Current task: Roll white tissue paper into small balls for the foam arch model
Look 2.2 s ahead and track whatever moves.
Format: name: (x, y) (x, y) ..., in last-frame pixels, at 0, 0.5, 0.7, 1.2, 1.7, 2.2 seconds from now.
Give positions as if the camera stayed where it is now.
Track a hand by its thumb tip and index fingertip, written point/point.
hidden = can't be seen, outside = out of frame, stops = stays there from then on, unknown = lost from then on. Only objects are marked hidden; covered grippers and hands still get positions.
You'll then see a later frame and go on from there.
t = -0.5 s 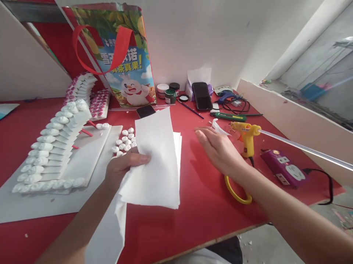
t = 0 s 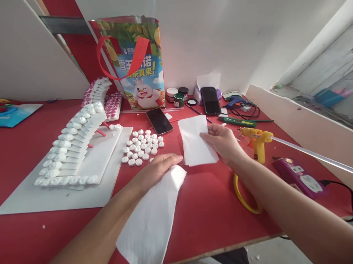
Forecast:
long white tissue strip: (153, 216) (154, 217) (153, 216) (155, 214) (151, 216) (174, 198)
scissors with yellow and red handles: (243, 189) (243, 189) (244, 184) (245, 174) (236, 170) (224, 150)
left hand: (184, 155)/(182, 168) (191, 158)/(188, 170) (191, 161)/(188, 172) (191, 161)/(189, 172) (194, 163)/(190, 172) (189, 157)/(185, 158)
right hand: (197, 134)/(196, 132) (198, 127)/(200, 132) (215, 146)/(224, 160) (252, 188)/(254, 173) (242, 190)/(237, 170) (231, 155)/(225, 151)

